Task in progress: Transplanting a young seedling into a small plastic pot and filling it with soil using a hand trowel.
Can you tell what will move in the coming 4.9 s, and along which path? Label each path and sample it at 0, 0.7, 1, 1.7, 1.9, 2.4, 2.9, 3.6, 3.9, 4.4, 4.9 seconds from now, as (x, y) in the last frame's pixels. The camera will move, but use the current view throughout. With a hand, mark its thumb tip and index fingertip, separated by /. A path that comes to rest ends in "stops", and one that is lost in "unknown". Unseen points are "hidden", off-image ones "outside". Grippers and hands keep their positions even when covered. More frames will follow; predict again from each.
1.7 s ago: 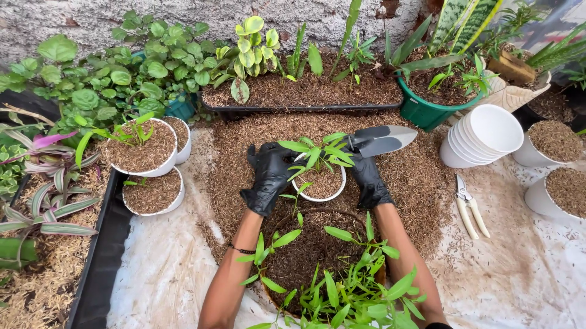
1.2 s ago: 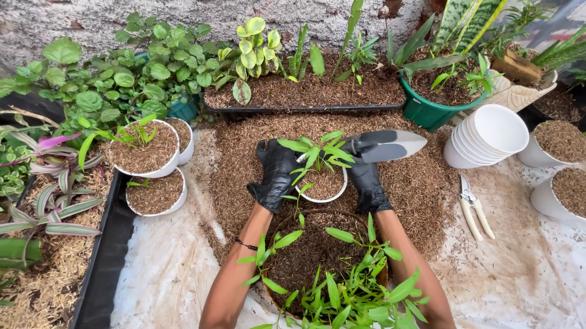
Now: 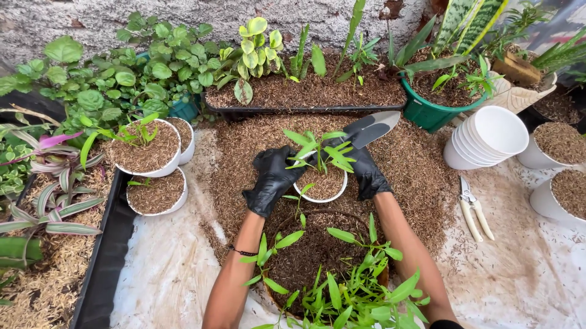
metal hand trowel with black handle: (366, 132) (386, 140) (392, 144) (389, 138) (377, 126) (383, 152) (393, 149) (332, 138) (363, 149) (419, 167) (391, 159)
left hand: (310, 168)/(301, 160) (315, 169)/(307, 154) (318, 172)/(313, 152) (319, 174)/(313, 166) (319, 174)/(312, 166) (319, 176)/(312, 165) (319, 174)/(313, 165) (302, 168)/(297, 160) (303, 174)/(296, 162) (305, 159)/(307, 158) (307, 158)/(308, 157)
right hand: (339, 152)/(334, 139) (344, 154)/(349, 144) (351, 162)/(353, 155) (355, 164)/(355, 162) (349, 154)/(343, 141) (361, 168)/(355, 163) (367, 159)/(364, 160) (345, 157)/(344, 154) (365, 162)/(369, 157) (432, 170)/(429, 156) (394, 165)/(392, 152)

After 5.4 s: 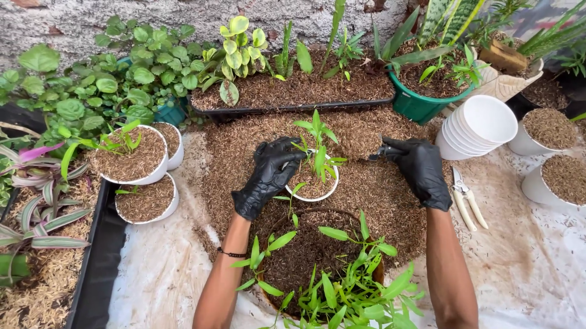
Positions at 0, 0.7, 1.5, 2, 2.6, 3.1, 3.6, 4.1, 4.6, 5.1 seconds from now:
metal hand trowel with black handle: (377, 151) (369, 175) (367, 162) (360, 165) (353, 157) (371, 162) (389, 155) (380, 147) (377, 148) (395, 145)
left hand: (300, 163)/(306, 156) (282, 173)/(295, 160) (296, 171)/(296, 163) (301, 170)/(302, 157) (299, 169)/(301, 152) (306, 176)/(304, 160) (304, 177)/(305, 167) (305, 177)/(305, 168) (307, 184)/(305, 169) (303, 185)/(265, 147)
right hand: (387, 158)/(384, 141) (390, 178)/(381, 162) (385, 171)/(383, 153) (379, 173)/(374, 154) (369, 169)/(367, 150) (388, 177)/(388, 160) (345, 161)/(350, 158) (354, 153)/(351, 155) (337, 172)/(337, 164) (354, 152)/(362, 147)

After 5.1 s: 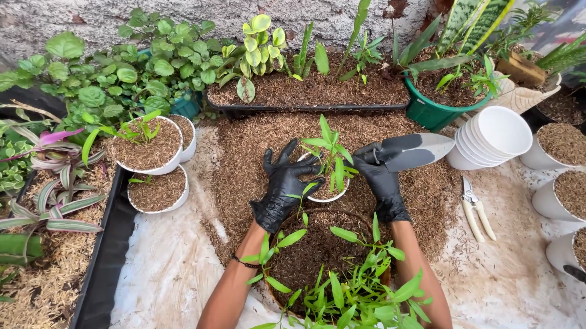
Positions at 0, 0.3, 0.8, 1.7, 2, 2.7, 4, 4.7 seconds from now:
metal hand trowel with black handle: (410, 151) (410, 148) (402, 146) (406, 152) (413, 149) (408, 145) (392, 154) (403, 153)
left hand: (317, 185)/(281, 145) (319, 181)/(317, 170) (321, 183)/(320, 172) (320, 190)/(291, 154) (318, 185)/(316, 170) (321, 183)/(318, 168) stops
right hand: (369, 156)/(376, 150) (350, 156)/(354, 155) (355, 146)/(354, 140) (348, 158)/(354, 149) (352, 158)/(356, 156) (355, 174)/(358, 169) (356, 180)/(357, 175) (343, 165)/(349, 160)

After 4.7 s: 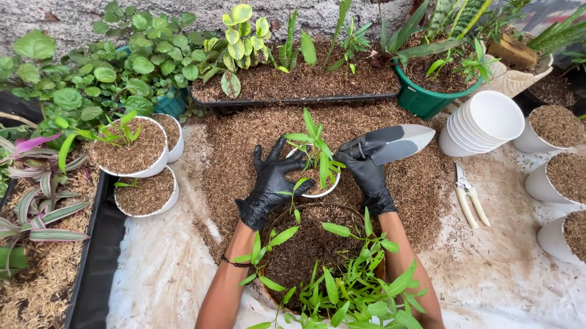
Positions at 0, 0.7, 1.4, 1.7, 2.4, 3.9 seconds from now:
metal hand trowel with black handle: (394, 143) (378, 145) (397, 148) (385, 144) (370, 138) (387, 143)
left hand: (315, 185)/(311, 163) (312, 185)/(310, 164) (285, 162)/(280, 148) (290, 169)/(283, 162) (304, 160)/(298, 150) (306, 170)/(305, 156)
right hand: (333, 158)/(339, 153) (346, 166)/(342, 162) (345, 149)/(343, 138) (331, 155)/(330, 148) (322, 160)/(320, 152) (332, 147)/(336, 143)

